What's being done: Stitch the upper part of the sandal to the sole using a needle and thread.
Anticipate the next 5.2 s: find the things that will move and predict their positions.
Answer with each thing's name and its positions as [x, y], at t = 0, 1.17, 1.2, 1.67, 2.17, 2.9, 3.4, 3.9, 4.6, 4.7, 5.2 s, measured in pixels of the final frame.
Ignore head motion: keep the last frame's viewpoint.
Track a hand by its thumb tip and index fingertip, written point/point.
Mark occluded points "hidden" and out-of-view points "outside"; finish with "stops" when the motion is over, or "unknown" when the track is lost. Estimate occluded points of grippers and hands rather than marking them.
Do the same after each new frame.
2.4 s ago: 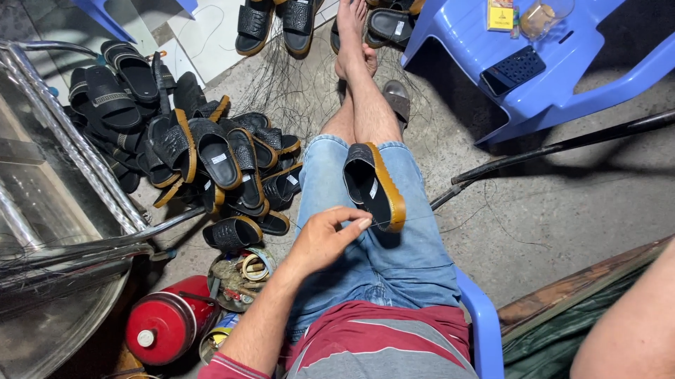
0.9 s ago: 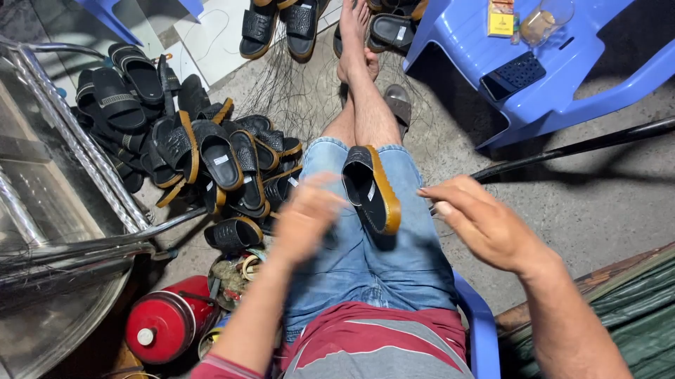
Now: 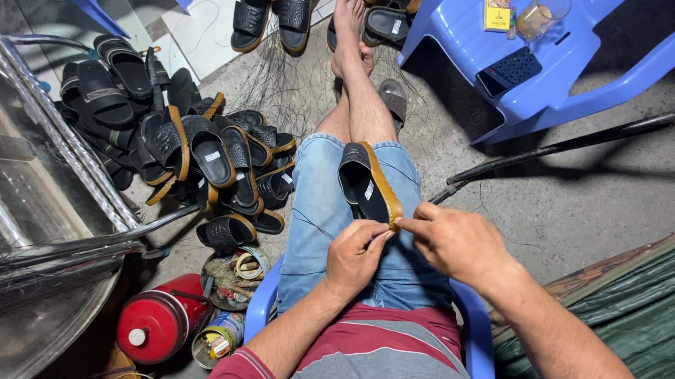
stitching awl needle: hidden hidden hidden [422, 236] [426, 238] [418, 234] [412, 231] [427, 228] [408, 223] [407, 225] [403, 237]
thin black thread: [321, 234] [379, 230] [380, 231] [407, 237] [400, 238] [414, 226] [390, 227] [395, 228] [386, 232] [325, 228] [361, 232]
left hand: [389, 230]/[389, 227] [375, 236]/[380, 216] [376, 238]/[384, 216] [377, 226]/[395, 213] [379, 244]/[388, 214] [359, 237]/[365, 232] [355, 244]/[365, 236] [319, 259]/[334, 265] [369, 238]/[375, 233] [293, 204]/[305, 208] [354, 240]/[353, 228]
right hand: [416, 238]/[402, 230] [402, 246]/[394, 239] [401, 247]/[394, 239] [443, 250]/[424, 230] [410, 238]/[405, 237] [646, 197]/[642, 190] [394, 232]/[394, 231] [406, 232]/[400, 227] [400, 231]/[394, 226] [420, 218]/[401, 210] [400, 237]/[391, 231]

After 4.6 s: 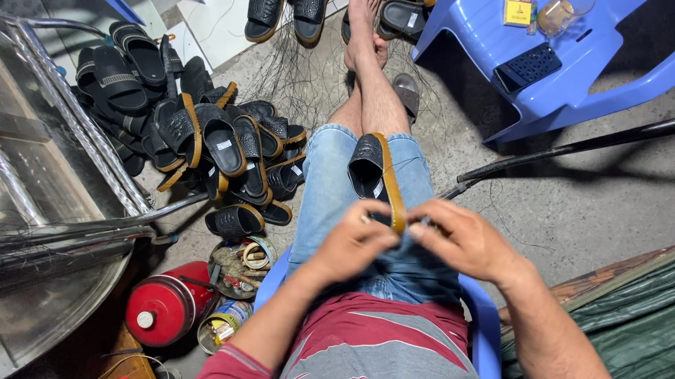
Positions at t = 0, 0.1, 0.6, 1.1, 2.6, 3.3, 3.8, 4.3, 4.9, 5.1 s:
stitching awl needle: [424, 222] [423, 225] [418, 236] hidden hidden [433, 237] [491, 223] [547, 209] [423, 232] [432, 232]
thin black thread: [401, 231] [340, 224] [375, 229] [318, 218] [310, 229] [402, 236] [379, 235] [422, 234] [404, 230] [408, 230]
left hand: [383, 236]/[389, 231] [308, 199]/[320, 204] [369, 237]/[368, 226] [394, 234]/[391, 229] [378, 233]/[381, 218] [388, 246]/[398, 218] [376, 237]/[376, 212] [364, 247]/[374, 239] [367, 252]/[375, 252] [350, 272]/[357, 284]
right hand: [415, 230]/[409, 225] [438, 218]/[418, 209] [415, 237]/[405, 230] [422, 236]/[406, 229] [406, 247]/[401, 242] [412, 240]/[408, 237] [389, 242]/[383, 235] [546, 203]/[543, 177] [409, 234]/[410, 230] [417, 235]/[415, 232]

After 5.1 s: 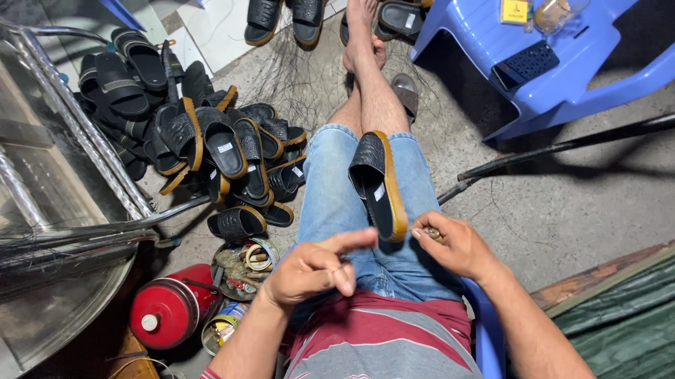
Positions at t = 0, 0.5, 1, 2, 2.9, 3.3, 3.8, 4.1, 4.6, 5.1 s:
black sandal with tan sole: [379, 186] [378, 187] [374, 190] [374, 181] [377, 184] [372, 187] [366, 180] [371, 183] stops
stitching awl needle: [432, 233] [434, 236] [411, 241] hidden hidden hidden [417, 237] [462, 227] [541, 210] [422, 238]
thin black thread: [408, 231] [404, 239] [323, 222] [315, 246] [383, 239] [409, 235] [390, 241] [382, 247] [418, 225] [395, 235]
left hand: [350, 273]/[357, 286] [378, 237]/[389, 221] [241, 198]/[224, 191] [394, 236]/[394, 235] [382, 242]/[389, 225] [378, 235]/[397, 222] [379, 242]/[389, 215] [372, 256]/[368, 208] [359, 232]/[365, 225] [360, 254]/[369, 257]
right hand: [417, 236]/[415, 233] [413, 238]/[409, 241] [420, 239]/[404, 227] [412, 239]/[405, 233] [407, 250]/[399, 243] [428, 251]/[416, 231] [399, 239]/[397, 239] [399, 241]/[389, 247] [556, 184]/[570, 179] [404, 238]/[400, 232]

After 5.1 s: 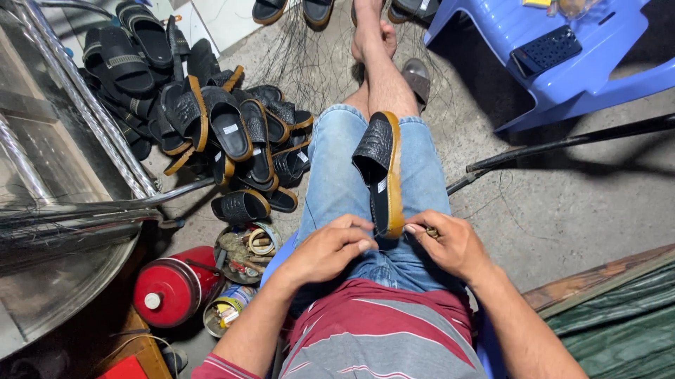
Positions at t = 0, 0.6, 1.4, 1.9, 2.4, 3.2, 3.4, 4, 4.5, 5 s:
stitching awl needle: [430, 231] [437, 231] hidden hidden [395, 234] [432, 227] [435, 229] [413, 244] [538, 226] [651, 210]
thin black thread: [403, 226] [406, 234] [310, 249] [316, 230] [381, 240] [420, 227] [407, 227] [389, 241] [374, 241] [434, 227]
left hand: [367, 244]/[376, 247] [383, 234]/[392, 215] [391, 239]/[389, 225] [397, 235]/[396, 234] [373, 247]/[370, 246] [388, 225]/[406, 211] [387, 232]/[403, 212] [387, 241]/[400, 217] [369, 245]/[369, 206] [367, 228]/[375, 225]
right hand: [412, 230]/[408, 224] [413, 233]/[410, 234] [425, 239]/[409, 230] [418, 241]/[406, 233] [412, 242]/[407, 235] [455, 247]/[435, 223] [416, 233]/[411, 227] [398, 244]/[397, 244] [382, 246]/[375, 235] [617, 194]/[620, 174]

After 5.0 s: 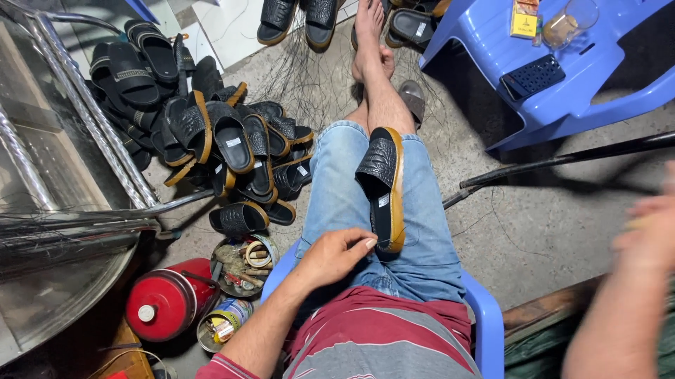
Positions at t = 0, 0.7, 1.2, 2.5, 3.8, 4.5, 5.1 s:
stitching awl needle: [637, 223] [432, 241] hidden hidden hidden [458, 227] [413, 251]
thin black thread: [433, 240] [404, 242] [406, 242] [319, 233] [312, 227] [422, 228] [384, 251]
left hand: [370, 242]/[378, 238] [383, 258]/[388, 237] [391, 252]/[394, 247] [393, 243]/[394, 241] [385, 239]/[403, 226] [392, 251]/[398, 224] [376, 260]/[383, 231]
right hand: [605, 208]/[607, 189] [415, 242]/[404, 237] [420, 232]/[409, 223] [413, 247]/[404, 246] [437, 257]/[418, 241] [440, 235]/[435, 210] [393, 252]/[386, 254]

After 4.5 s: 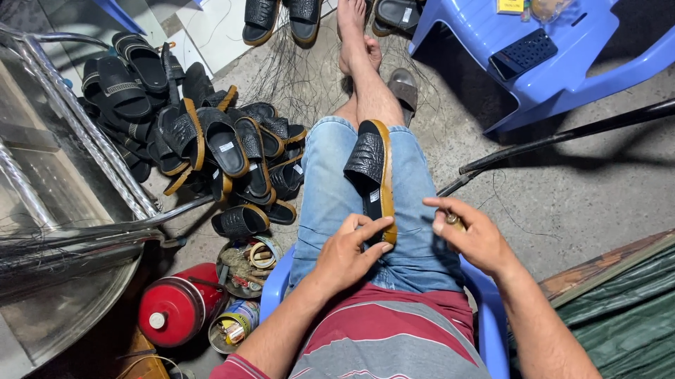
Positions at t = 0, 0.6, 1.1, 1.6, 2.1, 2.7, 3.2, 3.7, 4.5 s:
stitching awl needle: [451, 218] [406, 245] [564, 184] [417, 231] [420, 235] hidden hidden hidden hidden
thin black thread: [416, 221] [377, 248] [413, 220] [394, 236] [393, 242] [316, 242] [311, 233] [312, 234] [304, 263]
left hand: [386, 247]/[390, 220] [371, 257]/[376, 227] [354, 229]/[361, 234] [364, 254]/[375, 257] [372, 247]/[380, 233] [230, 203]/[222, 189] [381, 247]/[379, 243] [382, 249]/[383, 245] [373, 253]/[386, 229]
right hand: [434, 227]/[427, 202] [386, 249]/[380, 250] [596, 148]/[602, 156] [403, 235]/[400, 231] [401, 238]/[399, 238] [408, 242]/[394, 235] [408, 245]/[393, 241] [396, 249]/[391, 244] [399, 258]/[387, 248]

